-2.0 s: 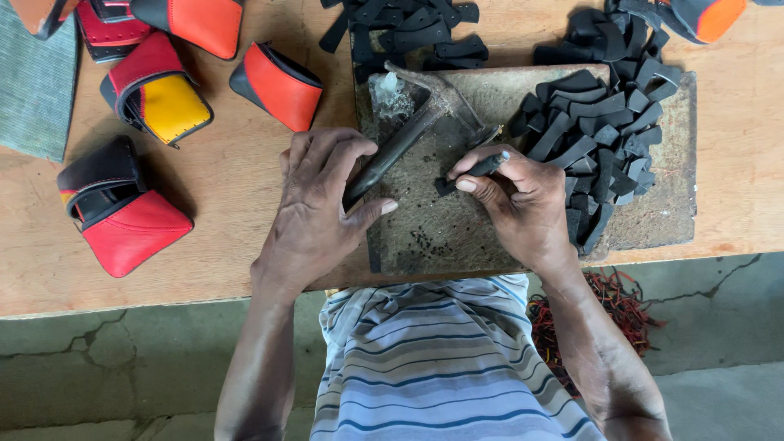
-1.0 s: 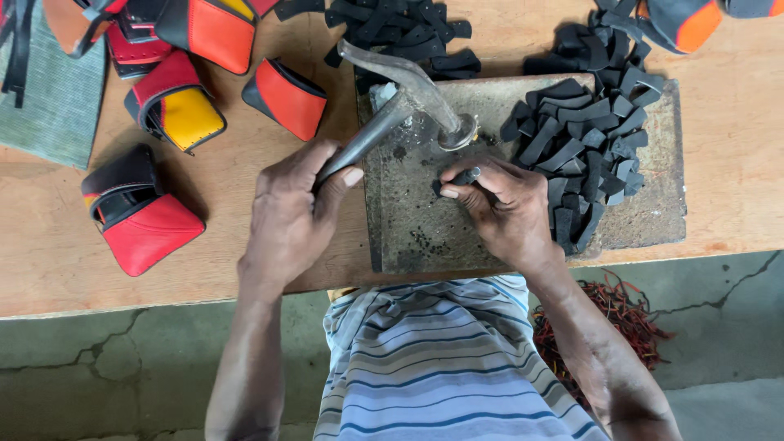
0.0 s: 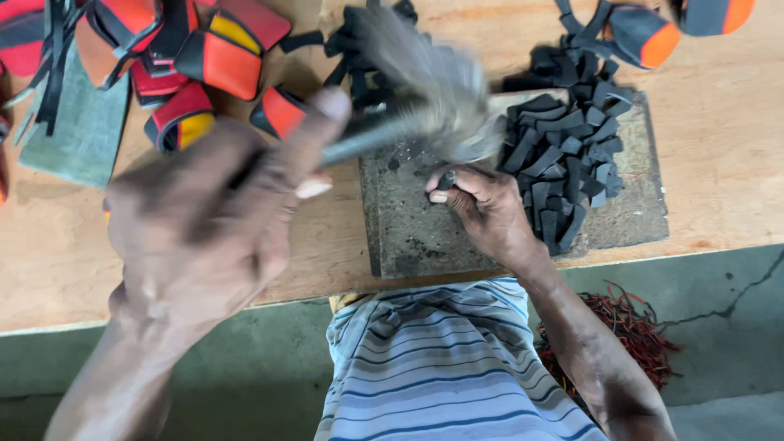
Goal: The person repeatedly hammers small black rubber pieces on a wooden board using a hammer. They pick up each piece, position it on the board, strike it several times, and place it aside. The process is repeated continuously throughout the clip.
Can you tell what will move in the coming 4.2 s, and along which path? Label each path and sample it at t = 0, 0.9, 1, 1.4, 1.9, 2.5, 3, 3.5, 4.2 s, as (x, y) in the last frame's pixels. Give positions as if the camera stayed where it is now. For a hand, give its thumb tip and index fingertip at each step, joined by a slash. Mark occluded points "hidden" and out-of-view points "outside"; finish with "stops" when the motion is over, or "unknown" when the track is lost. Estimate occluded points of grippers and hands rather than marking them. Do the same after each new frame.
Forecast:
metal claw hammer: (368, 135) (373, 176) (373, 176) (373, 176) (373, 176) (383, 197) (382, 208) (391, 203) (399, 144)
metal hole punch: (447, 180) (456, 183) (453, 184) (475, 162) (485, 161) (446, 119) (413, 105) (419, 104) (582, 103)
black rubber piece: hidden (427, 196) (424, 198) (423, 188) (432, 100) hidden hidden hidden hidden
left hand: (328, 167)/(352, 104) (421, 213)/(406, 170) (434, 219)/(422, 177) (430, 202)/(426, 175) (419, 111)/(415, 84) (374, 217)/(377, 184) (378, 223)/(388, 188) (393, 211)/(398, 179) (491, 182)/(503, 150)
right hand: (443, 196)/(440, 189) (439, 196)/(440, 177) (435, 197)/(433, 182) (460, 165)/(468, 160) (467, 167)/(479, 154) (434, 130)/(437, 113) (395, 116)/(402, 103) (402, 109)/(406, 97) (556, 101)/(574, 98)

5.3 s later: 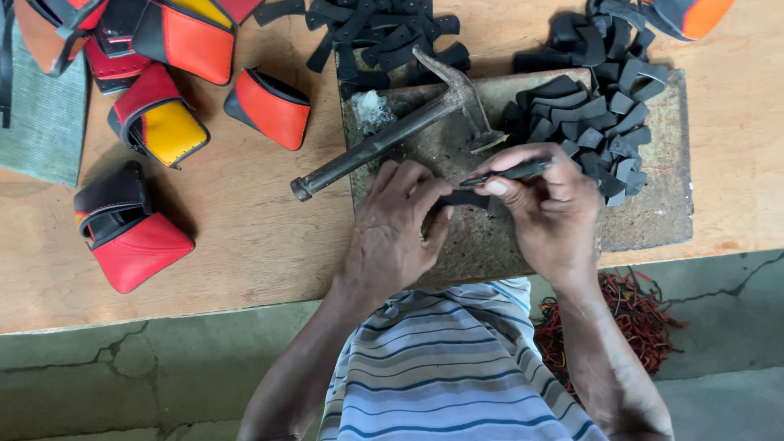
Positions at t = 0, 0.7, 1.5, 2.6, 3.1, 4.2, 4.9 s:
metal claw hammer: (399, 130) (399, 130) (399, 130) (397, 129) (373, 121) (354, 143) (370, 126)
metal hole punch: (511, 173) (476, 183) (464, 193) (461, 185) (453, 185) (456, 186) (452, 196)
black rubber piece: (463, 198) (431, 201) (429, 203) (431, 203) (424, 196) hidden hidden
left hand: (449, 211)/(446, 191) (382, 217)/(376, 179) (360, 189)/(353, 161) (378, 162)/(355, 151) (338, 170)/(317, 161) (278, 236)/(276, 175) (325, 205)/(321, 145)
right hand: (490, 178)/(501, 163) (449, 193)/(456, 178) (452, 202)/(446, 190) (474, 198)/(440, 186) (459, 202)/(435, 189) (452, 205)/(442, 197) (449, 208)/(435, 199)

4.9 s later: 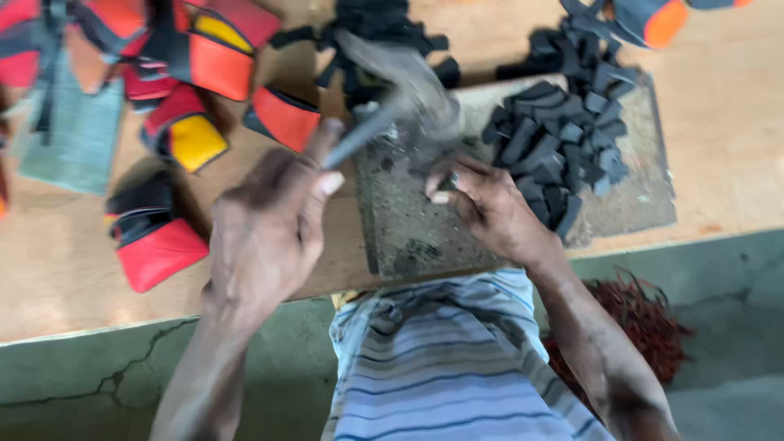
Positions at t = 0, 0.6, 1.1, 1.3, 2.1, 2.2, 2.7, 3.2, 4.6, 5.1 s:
metal claw hammer: (372, 125) (397, 143) stops
metal hole punch: (447, 183) (517, 150) (545, 149) (525, 158) (507, 167) (502, 169) (461, 173) (497, 169) (459, 178) (455, 175)
black rubber piece: hidden (467, 190) (469, 182) (453, 185) (431, 169) (430, 164) (426, 190) (451, 190) (426, 195) (424, 194)
left hand: (335, 181)/(332, 126) (458, 200)/(465, 164) (460, 163)/(447, 162) (447, 199)/(432, 176) (429, 194)/(408, 144) (426, 187)/(400, 136) (428, 210)/(400, 141) (449, 212)/(413, 138) (364, 199)/(323, 124) (369, 190)/(336, 120)
right hand: (445, 194)/(432, 185) (488, 160)/(494, 148) (517, 157)/(523, 148) (498, 166)/(503, 155) (484, 177)/(490, 162) (481, 178)/(486, 161) (437, 186)/(440, 172) (472, 177)/(481, 163) (438, 190)/(439, 174) (446, 189)/(437, 161)

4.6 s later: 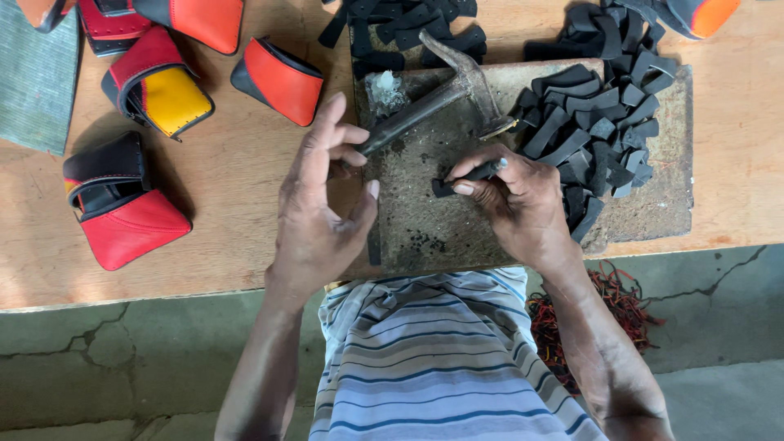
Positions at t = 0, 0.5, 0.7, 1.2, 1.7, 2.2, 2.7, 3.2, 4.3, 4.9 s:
metal claw hammer: (409, 119) (409, 119) (409, 119) (409, 119) (407, 112) (383, 64) (394, 131) (412, 168) (426, 125) (451, 94)
metal hole punch: (481, 172) (482, 170) (483, 171) (469, 173) (467, 171) (470, 166) (473, 175) (468, 176) (483, 165) (533, 165)
black rubber piece: (443, 187) (444, 189) (442, 189) (439, 187) (439, 185) (445, 183) hidden hidden (449, 186) (473, 181)
left hand: (374, 189)/(336, 100) (380, 179)/(351, 96) (379, 181)/(352, 98) (376, 174)/(349, 98) (389, 150)/(359, 143) (325, 138)/(316, 72) (283, 186)/(295, 127) (323, 208)/(353, 151) (384, 162)/(387, 123) (452, 193)/(460, 180)
right hand: (456, 182)/(460, 166) (465, 183)/(467, 155) (462, 181)/(468, 149) (475, 192)/(451, 163) (465, 187)/(448, 173) (457, 177)/(454, 169) (468, 186)/(461, 177) (468, 187)/(455, 181) (458, 179)/(457, 164) (513, 169)/(515, 156)

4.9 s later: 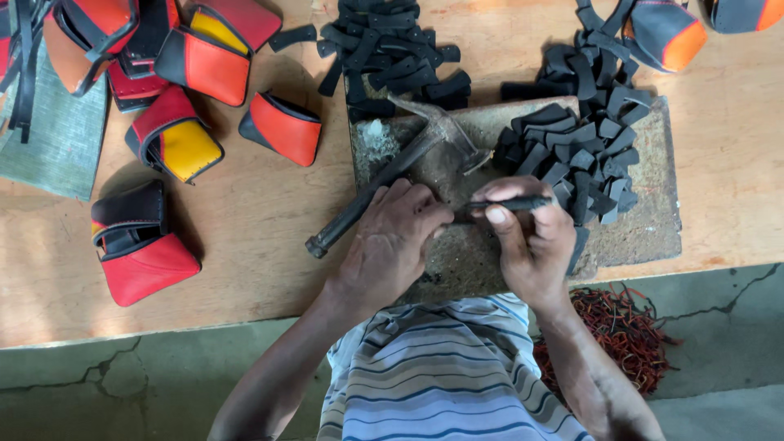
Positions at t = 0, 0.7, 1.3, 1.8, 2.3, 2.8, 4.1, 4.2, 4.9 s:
metal claw hammer: (394, 168) (394, 168) (394, 168) (394, 168) (394, 168) (394, 168) (351, 163) (340, 182) (376, 232)
metal hole punch: (511, 205) (535, 229) (580, 179) (497, 205) (459, 203) (454, 206) (443, 204) stops
black rubber piece: hidden hidden (510, 166) (439, 207) (423, 216) (420, 221) (423, 214) stops
left hand: (439, 231)/(445, 218) (543, 169)/(536, 150) (489, 174)/(487, 165) (426, 229)/(423, 156) (400, 225)/(406, 161) (342, 218)/(336, 157) (336, 195)/(318, 194) (321, 213)/(313, 170) (338, 251)/(344, 207)
right hand: (492, 208)/(494, 197) (505, 227)/(518, 216) (556, 183)/(561, 172) (475, 211)/(477, 198) (435, 215)/(436, 202) (442, 213)/(438, 194) (436, 212)/(432, 205) (436, 210)/(433, 204) (436, 216)/(433, 210)

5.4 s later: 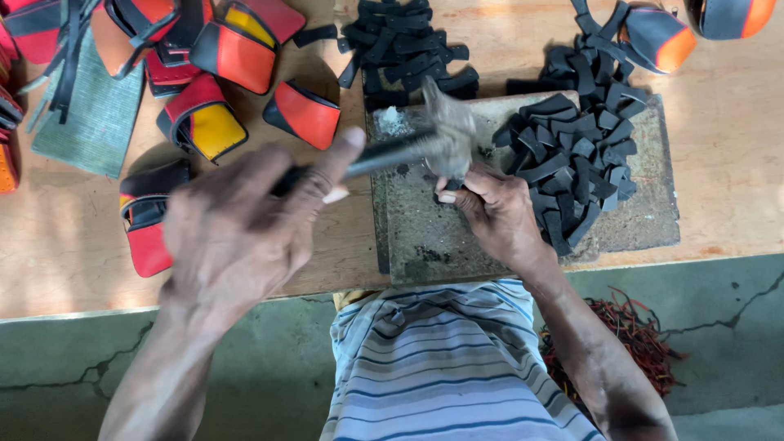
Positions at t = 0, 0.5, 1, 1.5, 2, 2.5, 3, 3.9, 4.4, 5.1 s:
metal claw hammer: (386, 153) (355, 114) (406, 145) (398, 153) (398, 153) (398, 153) (398, 153) (344, 114) (330, 109) (414, 149)
metal hole punch: (453, 184) (457, 184) (479, 175) (529, 155) (494, 179) (462, 183) (458, 186) (451, 179) (448, 185) (474, 178)
black rubber piece: (437, 195) (441, 195) (446, 194) (452, 192) (443, 197) (431, 199) (427, 201) (429, 197) (435, 195) (443, 194)
left hand: (311, 188)/(346, 142) (310, 177)/(309, 106) (398, 173)/(384, 139) (440, 202)/(457, 181) (434, 213)/(434, 151) (383, 197)/(352, 133) (349, 190)/(331, 138) (315, 168)/(297, 138) (307, 175)/(307, 113) (402, 179)/(396, 141)
right hand: (445, 192)/(448, 188) (449, 197)/(446, 185) (456, 185)/(458, 172) (502, 164)/(507, 152) (473, 188)/(478, 174) (442, 197)/(444, 186) (442, 198)/(441, 190) (441, 194)/(439, 187) (450, 198)/(440, 187) (453, 192)/(449, 185)

